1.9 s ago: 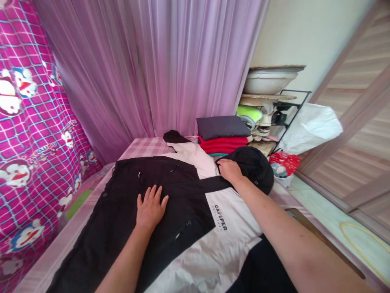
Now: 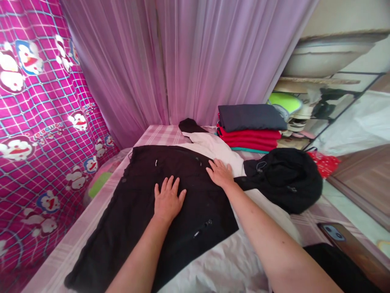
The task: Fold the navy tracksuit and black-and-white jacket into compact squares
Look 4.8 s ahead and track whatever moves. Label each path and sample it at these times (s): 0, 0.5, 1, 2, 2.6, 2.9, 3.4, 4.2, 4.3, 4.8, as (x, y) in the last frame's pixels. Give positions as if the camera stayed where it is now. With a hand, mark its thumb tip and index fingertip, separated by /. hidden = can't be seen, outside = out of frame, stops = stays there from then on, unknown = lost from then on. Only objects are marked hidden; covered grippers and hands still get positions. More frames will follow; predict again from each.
left hand: (184, 190)/(179, 179) (196, 164)/(194, 156) (194, 154)/(190, 153) (200, 142)/(193, 141) (198, 141)/(193, 138) (179, 165)/(178, 157) (169, 164)/(167, 157) (162, 211)/(160, 194) (162, 210)/(160, 194) (162, 215)/(162, 199)

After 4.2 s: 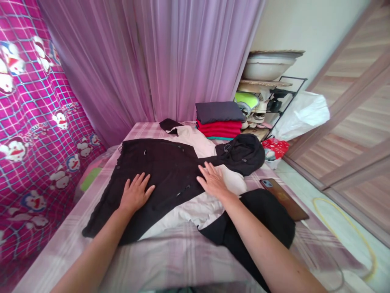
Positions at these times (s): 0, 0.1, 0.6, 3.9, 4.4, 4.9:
black-and-white hooded jacket: (183, 168) (183, 168) (183, 168) (188, 170) stops
left hand: (152, 186)/(150, 175) (152, 186)/(150, 175) (153, 188)/(152, 178) (122, 173)/(115, 179) unknown
right hand: (200, 177)/(200, 168) (195, 185)/(195, 175) (198, 184)/(198, 175) (231, 157)/(234, 153) (217, 147)/(219, 146) (213, 144)/(211, 139)

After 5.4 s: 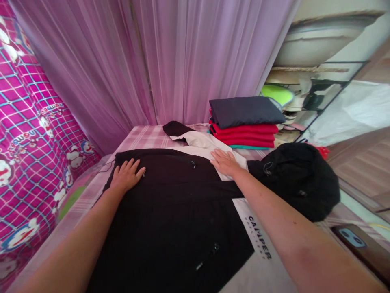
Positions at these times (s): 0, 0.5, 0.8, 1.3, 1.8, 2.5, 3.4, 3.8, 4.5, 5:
left hand: (142, 169)/(138, 161) (146, 186)/(146, 174) (143, 217)/(144, 197) (146, 246)/(149, 218) (147, 265)/(149, 232) outside/(191, 254) outside/(210, 251) outside/(209, 253) outside/(209, 260) outside/(210, 264)
right hand: (211, 160)/(210, 153) (227, 192)/(223, 180) (244, 210)/(238, 192) (260, 233)/(252, 208) (263, 237)/(255, 215) (271, 241)/(258, 219) (232, 235)/(228, 210) (230, 237)/(227, 214) (234, 237)/(229, 217) (234, 236)/(228, 217)

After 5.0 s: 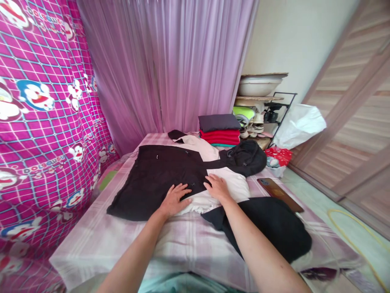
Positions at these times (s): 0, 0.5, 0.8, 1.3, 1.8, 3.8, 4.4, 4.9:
right hand: (206, 182)/(205, 177) (206, 182)/(205, 178) (206, 183)/(205, 178) (206, 183)/(205, 178) (206, 183)/(205, 178) (254, 154)/(254, 151) (215, 174)/(215, 177) (221, 172)/(220, 164)

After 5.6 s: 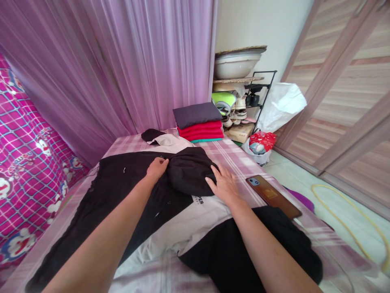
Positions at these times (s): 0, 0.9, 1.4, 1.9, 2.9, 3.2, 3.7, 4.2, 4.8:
left hand: (169, 157)/(168, 158) (197, 169)/(193, 161) (194, 168)/(190, 161) (194, 166)/(190, 160) (185, 166)/(186, 161) (184, 166)/(185, 161) (151, 201)/(152, 188) (152, 201)/(153, 189) (126, 206)/(131, 197)
right hand: (207, 177)/(210, 165) (199, 161)/(196, 155) (194, 158)/(192, 154) (197, 173)/(198, 164) (185, 181)/(189, 170) (185, 180)/(189, 169) (185, 179)/(190, 169) (181, 191)/(183, 178) (196, 193)/(195, 182)

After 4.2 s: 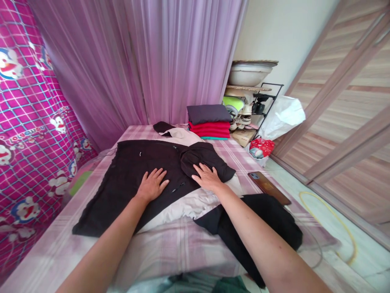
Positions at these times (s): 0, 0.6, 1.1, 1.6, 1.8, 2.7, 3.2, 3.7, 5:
left hand: (167, 181)/(167, 172) (148, 180)/(149, 175) (123, 188)/(123, 184) (123, 188)/(123, 184) (123, 188)/(124, 184) (126, 186)/(125, 178) stops
right hand: (194, 175)/(194, 166) (206, 178)/(205, 171) (206, 179)/(205, 171) (206, 180)/(205, 172) (206, 180)/(205, 172) (206, 179)/(206, 171) (206, 179)/(206, 171) (207, 180)/(205, 171) (238, 193)/(247, 196)

